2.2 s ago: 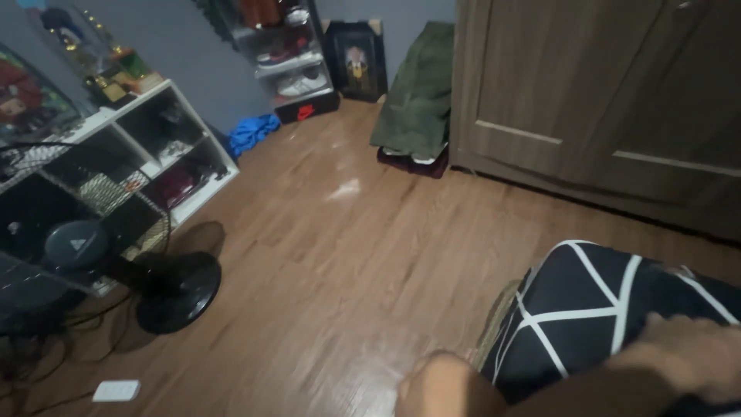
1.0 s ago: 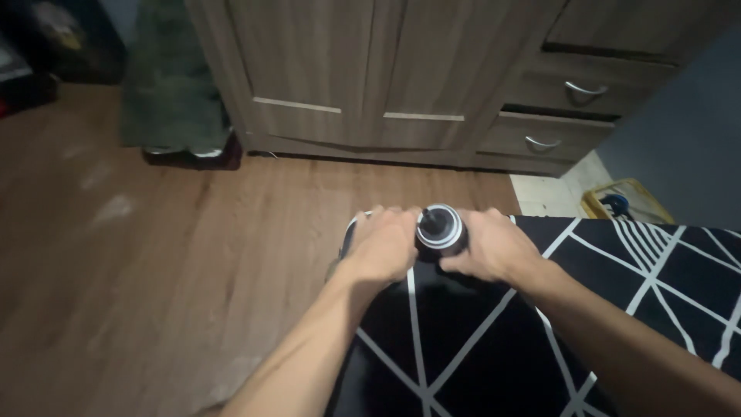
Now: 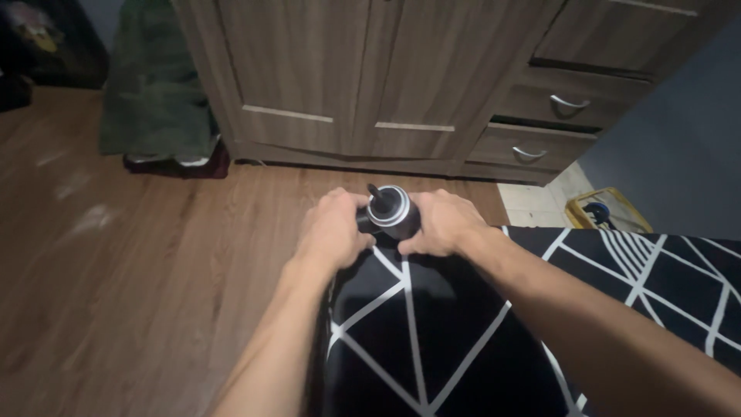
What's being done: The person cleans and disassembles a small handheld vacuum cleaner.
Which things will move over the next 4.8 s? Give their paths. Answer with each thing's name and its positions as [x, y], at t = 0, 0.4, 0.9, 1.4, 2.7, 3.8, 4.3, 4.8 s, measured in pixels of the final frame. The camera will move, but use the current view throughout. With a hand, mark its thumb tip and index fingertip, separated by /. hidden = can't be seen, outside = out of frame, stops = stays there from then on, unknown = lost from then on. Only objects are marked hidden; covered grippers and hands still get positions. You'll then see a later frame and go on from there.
black handheld vacuum cleaner: [391, 214] [441, 219] [363, 218] [383, 216] [409, 223] [470, 235] [487, 267] [489, 278]
left hand: [369, 245]/[367, 202] [412, 245]/[413, 205] [338, 246]/[336, 207] [353, 244]/[356, 206] [375, 250]/[385, 216] [448, 265]/[449, 236] [467, 302]/[464, 268] [467, 309]/[467, 279]
right hand: [405, 252]/[402, 210] [453, 254]/[452, 213] [392, 249]/[393, 212] [403, 253]/[408, 212] [425, 261]/[432, 223] [483, 270]/[477, 224] [513, 309]/[507, 264] [509, 315]/[506, 273]

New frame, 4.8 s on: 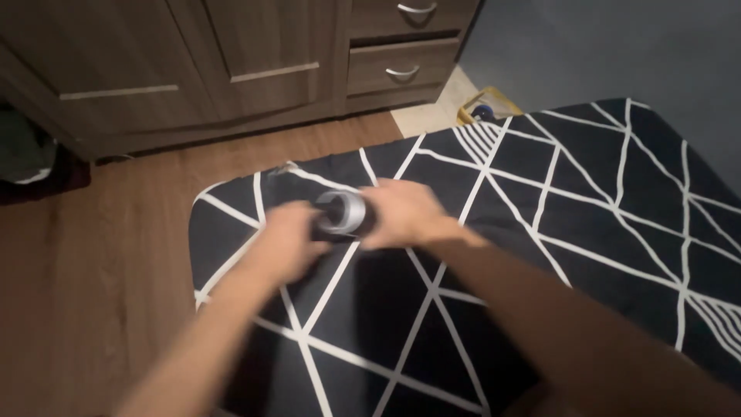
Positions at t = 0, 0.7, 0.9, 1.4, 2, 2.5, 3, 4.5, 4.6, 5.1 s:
black handheld vacuum cleaner: [344, 217] [391, 214] [464, 204] [315, 208] [383, 223] [365, 230] [267, 257] [405, 253] [431, 254] [296, 260]
left hand: [327, 252]/[325, 223] [367, 238]/[371, 217] [428, 198]/[433, 200] [291, 242]/[286, 216] [358, 248]/[355, 238] [343, 257]/[343, 250] [254, 287]/[259, 271] [377, 272]/[376, 267] [406, 272]/[401, 264] [285, 291]/[289, 273]
right hand: [367, 247]/[363, 208] [407, 246]/[399, 204] [465, 235]/[474, 201] [333, 238]/[326, 195] [397, 256]/[386, 214] [377, 259]/[374, 214] [292, 286]/[288, 242] [413, 280]/[413, 242] [434, 282]/[435, 242] [310, 284]/[315, 243]

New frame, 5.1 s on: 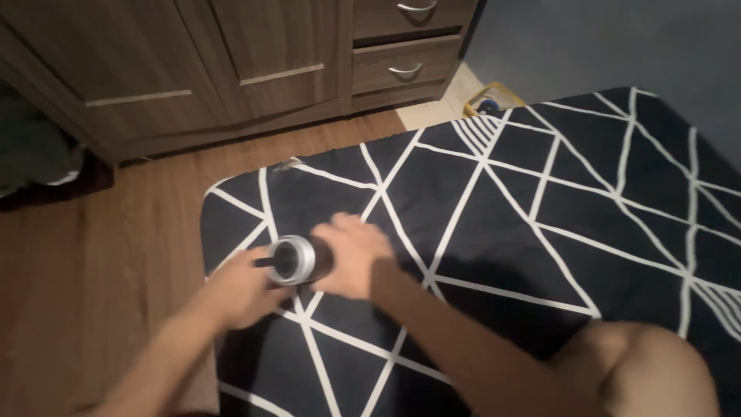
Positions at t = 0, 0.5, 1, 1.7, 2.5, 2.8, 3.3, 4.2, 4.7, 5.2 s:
black handheld vacuum cleaner: [301, 259] [339, 261] [425, 261] [271, 271] [478, 235] [491, 210] [543, 178] [677, 194] [608, 192] [538, 190]
left hand: [291, 290]/[294, 272] [325, 287]/[329, 270] [403, 286]/[406, 267] [261, 309]/[266, 287] [450, 252]/[448, 235] [470, 225]/[463, 217] [522, 203]/[514, 185] [648, 217]/[647, 203] unknown
right hand: [315, 283]/[319, 243] [356, 286]/[356, 245] [432, 284]/[435, 249] [294, 297]/[290, 258] [478, 258]/[481, 219] [488, 226]/[502, 181] [537, 188]/[568, 151] [685, 211]/outside [458, 241]/[470, 199] [545, 223]/[566, 174]

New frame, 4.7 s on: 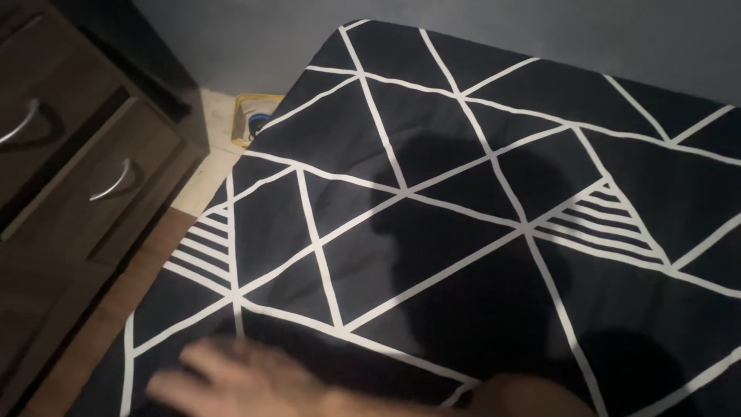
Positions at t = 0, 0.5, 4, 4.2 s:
black handheld vacuum cleaner: [286, 228] [212, 306] outside outside
right hand: outside/[168, 375] [266, 316]/[226, 257] outside/[190, 403] outside/[188, 405]

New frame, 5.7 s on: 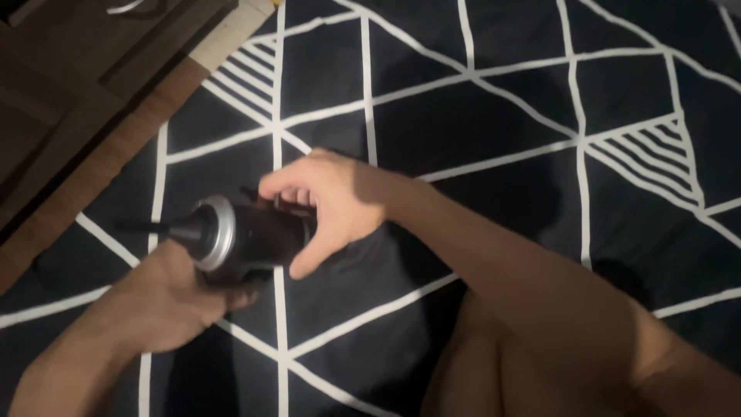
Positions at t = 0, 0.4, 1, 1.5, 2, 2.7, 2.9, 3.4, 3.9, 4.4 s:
black handheld vacuum cleaner: [237, 239] [235, 236] [233, 211] [201, 273] [145, 349] [174, 292] [192, 290] [184, 285] [200, 266] [195, 255]
left hand: [243, 302]/[247, 277] [247, 293]/[250, 266] [233, 274]/[234, 257] [201, 309]/[196, 312] [156, 377]/[148, 344] [157, 359]/[163, 329] [176, 349]/[179, 322] [177, 344]/[178, 320] [183, 312]/[176, 288] [206, 312]/[201, 304]
right hand: [297, 269]/[270, 217] [294, 265]/[259, 208] [290, 240]/[252, 184] [248, 287]/[199, 236] [179, 356]/[109, 320] [210, 330]/[164, 282] [231, 321]/[188, 271] [238, 307]/[182, 256] [218, 288]/[176, 244] [244, 274]/[212, 230]

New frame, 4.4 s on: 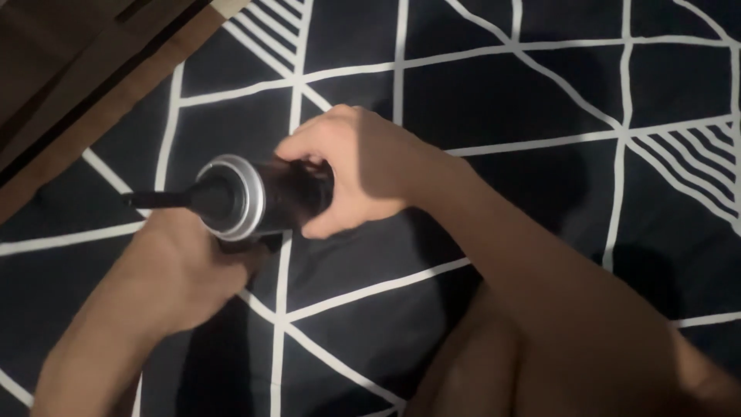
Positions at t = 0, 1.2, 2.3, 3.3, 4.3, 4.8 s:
black handheld vacuum cleaner: [255, 198] [356, 26] [424, 27] [519, 14] [316, 113] [137, 262]
left hand: [260, 260]/[253, 251] [350, 99]/[338, 87] [412, 86]/[402, 71] [487, 61]/[484, 48] [307, 163]/[318, 147] [149, 309]/[115, 268]
right hand: [309, 223]/[278, 173] [400, 48]/[398, 32] [487, 9]/[428, 21] outside [359, 88]/[285, 98] [166, 214]/[112, 251]

